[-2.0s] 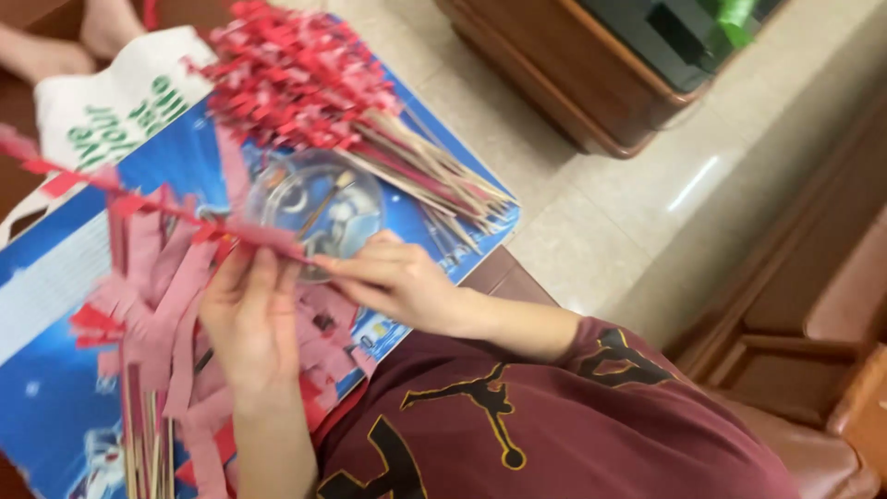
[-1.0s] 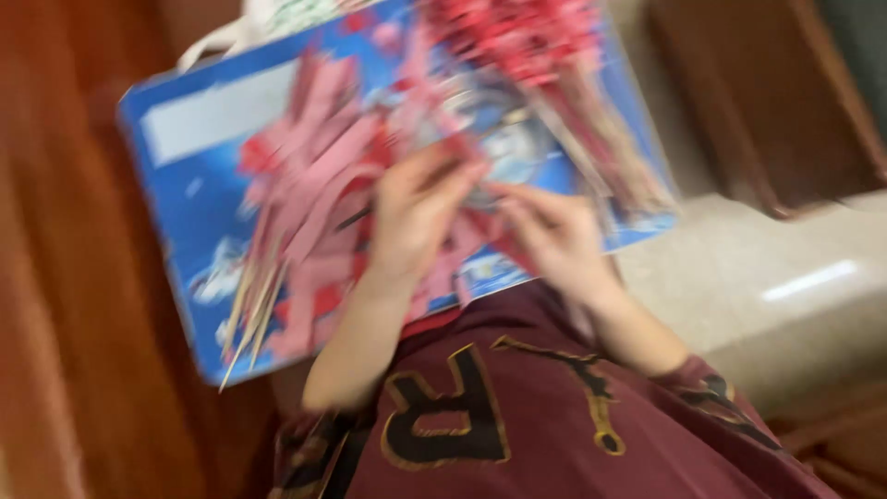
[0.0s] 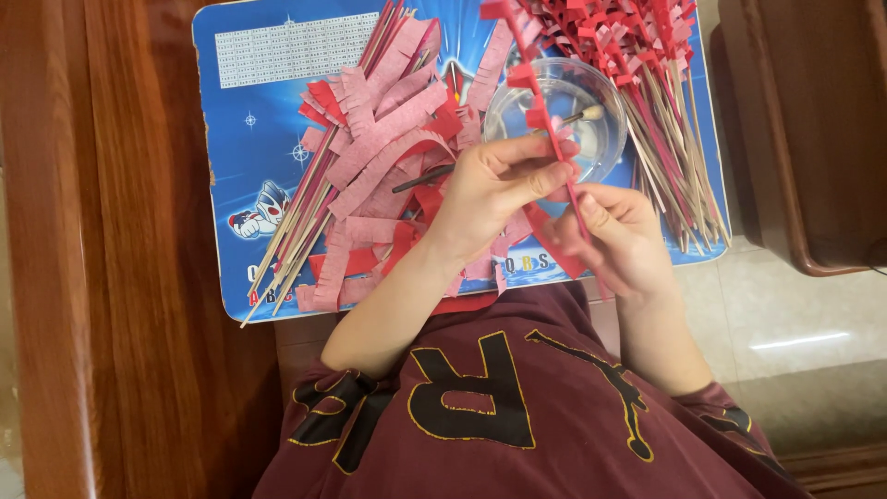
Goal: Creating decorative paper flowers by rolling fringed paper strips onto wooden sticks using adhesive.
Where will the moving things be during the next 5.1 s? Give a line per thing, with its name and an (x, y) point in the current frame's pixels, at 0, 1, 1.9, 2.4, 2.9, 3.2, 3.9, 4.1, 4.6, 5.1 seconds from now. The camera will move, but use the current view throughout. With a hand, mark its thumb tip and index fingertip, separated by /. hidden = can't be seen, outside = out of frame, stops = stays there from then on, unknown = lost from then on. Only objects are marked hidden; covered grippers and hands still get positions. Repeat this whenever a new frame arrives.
stick wrapped in red and pink paper fringe: (539, 97) (529, 87) (528, 89) (520, 88) (677, 40) (651, 52) hidden hidden hidden hidden
thin red-dyed wooden stick: hidden hidden hidden hidden hidden hidden hidden hidden (292, 140) (218, 10)
left hand: (558, 173)/(572, 148) (555, 178)/(571, 172) (548, 186)/(556, 174) (549, 170)/(558, 161) (486, 130)/(518, 127) (424, 122)/(450, 105) (323, 170)/(317, 165) (315, 165)/(309, 151) (280, 157)/(278, 143) (227, 157)/(224, 143)
right hand: (591, 196)/(556, 201) (581, 224)/(547, 238) (570, 230)/(544, 229) (591, 206)/(588, 198) (701, 128)/(711, 113) (671, 130)/(684, 115) (709, 165)/(713, 145) (706, 163)/(707, 144) (695, 162)/(697, 148) (673, 158)/(678, 145)

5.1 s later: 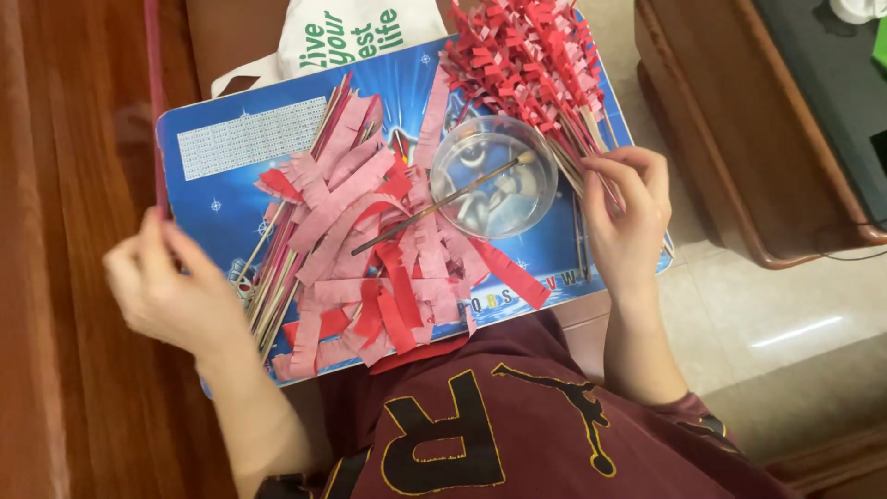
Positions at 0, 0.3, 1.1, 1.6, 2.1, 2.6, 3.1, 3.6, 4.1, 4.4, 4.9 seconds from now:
thin red-dyed wooden stick: (155, 111) (276, 132) (659, 197) (647, 220) (654, 223) (602, 281) (568, 172) (548, 183) (537, 187) stops
pink and red fringed paper strip: hidden hidden hidden hidden (361, 176) (347, 169) (400, 133) (469, 128) (492, 133) (500, 127) (538, 108)
left hand: (180, 237)/(175, 225) (422, 275)/(430, 259) (389, 229)/(378, 234) (367, 162)/(360, 154) (376, 148)/(369, 140) (351, 113)/(356, 86) (397, 72)/(396, 43) (466, 58)/(468, 41) (469, 66)/(479, 42) (474, 74)/(481, 52) (484, 84)/(486, 56)
right hand: (587, 176)/(586, 165) (494, 262)/(481, 227) (580, 168)/(574, 161) (544, 176)/(537, 167) (546, 183)/(539, 169) (519, 233)/(503, 221) (568, 205)/(564, 186) (554, 221)/(559, 187) (542, 218)/(546, 188) stops

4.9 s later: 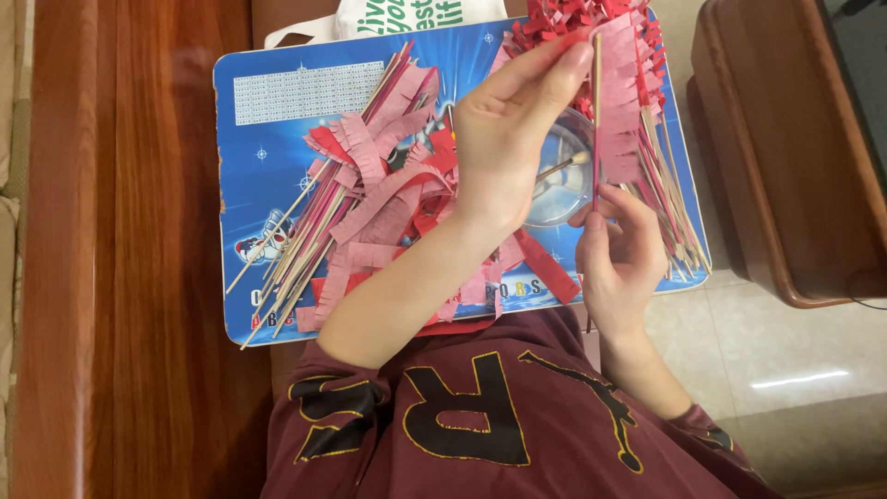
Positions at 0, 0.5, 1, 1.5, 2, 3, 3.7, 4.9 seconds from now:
thin red-dyed wooden stick: (596, 183) (600, 179) (594, 179) (593, 220) (571, 206) (567, 224) (568, 204) (576, 201)
pink and red fringed paper strip: (618, 100) (630, 106) (615, 116) (618, 148) (606, 149) (588, 120) (583, 136) (580, 99)
left hand: (568, 67)/(573, 40) (588, 76)/(590, 46) (583, 62)/(595, 38) (582, 94)/(601, 67) (561, 88)/(572, 61) (558, 105)/(570, 79) (537, 92)/(538, 58) (543, 98)/(543, 67)
right hand: (591, 218)/(606, 191) (593, 217)/(611, 189) (586, 220)/(606, 189) (596, 212)/(662, 175) (614, 214)/(613, 202) (669, 193)/(690, 172) (557, 219)/(567, 186) (568, 226)/(581, 197)

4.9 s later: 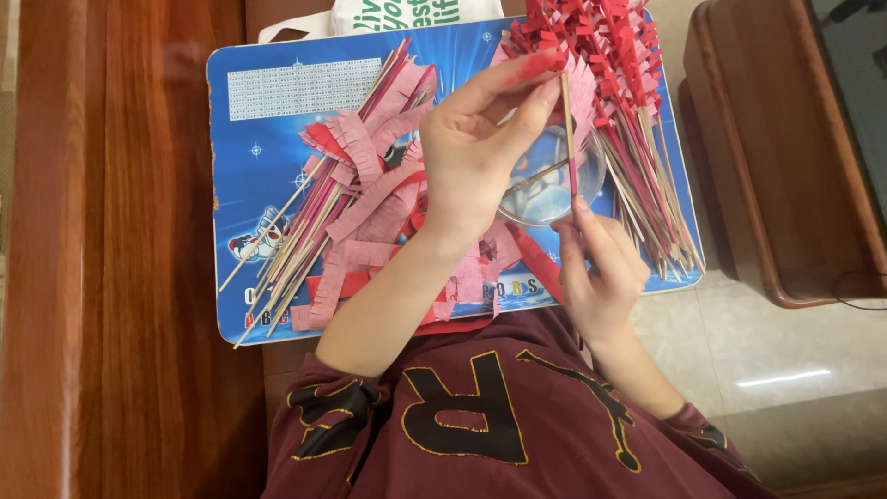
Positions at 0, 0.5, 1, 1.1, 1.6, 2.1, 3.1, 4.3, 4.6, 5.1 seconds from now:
thin red-dyed wooden stick: (575, 201) (574, 202) (577, 204) (575, 204) (573, 205) (572, 209) (570, 227) stops
pink and red fringed paper strip: (581, 100) (598, 119) (603, 131) (594, 128) (589, 123) (588, 117) (578, 140) (580, 195) (580, 198) (580, 166)
left hand: (544, 97)/(544, 67) (546, 103)/(540, 66) (548, 104)/(543, 61) (547, 103)/(543, 64) (546, 110)/(544, 70) (548, 117)/(544, 73) (543, 125)/(538, 68) (546, 131)/(550, 76) (545, 133)/(550, 81) (549, 129)/(533, 82)
right hand: (567, 226)/(580, 197) (566, 227)/(578, 199) (568, 230)/(582, 201) (567, 230)/(582, 201) (566, 232)/(579, 203) (564, 231)/(578, 206) (560, 238)/(573, 217) (577, 256)/(568, 218) (569, 255)/(565, 222) (561, 236)/(565, 209)

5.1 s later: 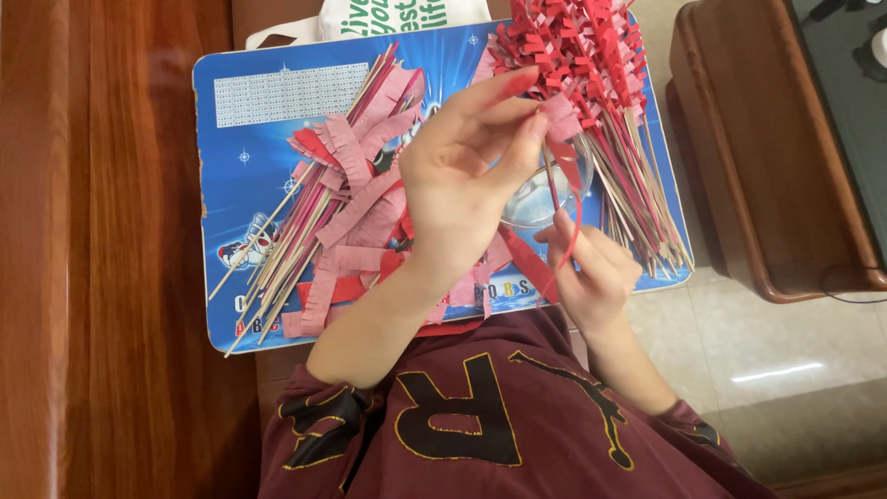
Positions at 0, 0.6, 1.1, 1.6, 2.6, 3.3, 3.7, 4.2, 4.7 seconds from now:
thin red-dyed wooden stick: (560, 226) (548, 231) (554, 229) (566, 225) (542, 212) (536, 208) (535, 208) (541, 204) (547, 189)
pink and red fringed paper strip: (570, 166) (564, 200) (542, 212) (576, 170) (538, 145) (535, 155) (537, 148) (537, 149) (551, 133)
left hand: (538, 130)/(521, 83) (536, 132)/(536, 75) (518, 120)/(543, 98) (540, 135)/(544, 84) (514, 122)/(523, 75) (509, 112)/(515, 76) (509, 115)/(533, 109) (509, 122)/(549, 132) (531, 132)/(553, 111)
right hand: (553, 236)/(557, 209) (561, 258)/(554, 220) (566, 251)/(553, 216) (580, 246)/(557, 220) (560, 242)/(532, 230) (542, 238)/(533, 213) (548, 242)/(527, 222) (560, 240)/(532, 234) (555, 242)/(530, 226)

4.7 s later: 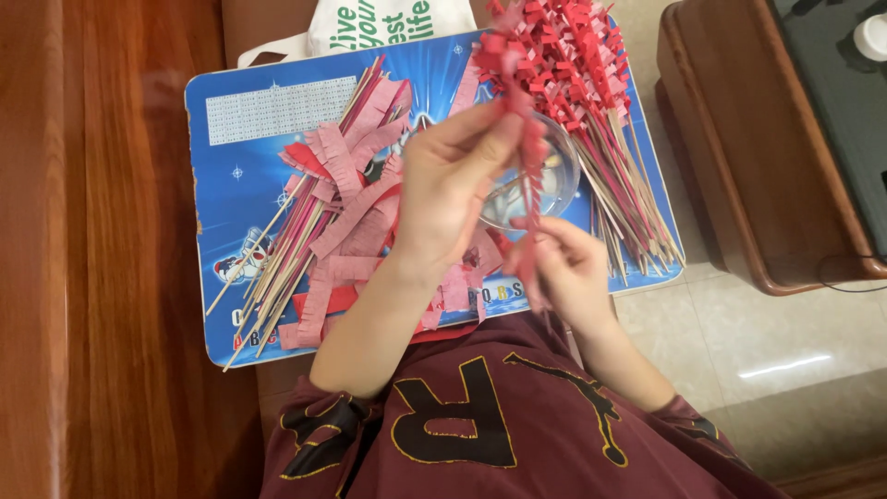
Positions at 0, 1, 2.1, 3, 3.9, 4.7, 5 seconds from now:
thin red-dyed wooden stick: (531, 187) (531, 176) (506, 157) (515, 162) (536, 165) (536, 155) (524, 150)
pink and red fringed paper strip: (528, 132) (531, 122) (495, 111) (512, 114) (543, 116) (539, 117) (524, 108)
left hand: (508, 131)/(530, 111) (512, 151)/(542, 134) (483, 125)/(505, 117) (495, 126)/(516, 118) (520, 161)/(535, 127) (532, 160)/(547, 147) (517, 144)/(524, 125)
right hand: (543, 239)/(518, 225) (552, 250)/(522, 246) (531, 237)/(509, 222) (535, 232)/(511, 222) (555, 243)/(529, 247) (544, 243)/(517, 245) (534, 238)/(511, 228)

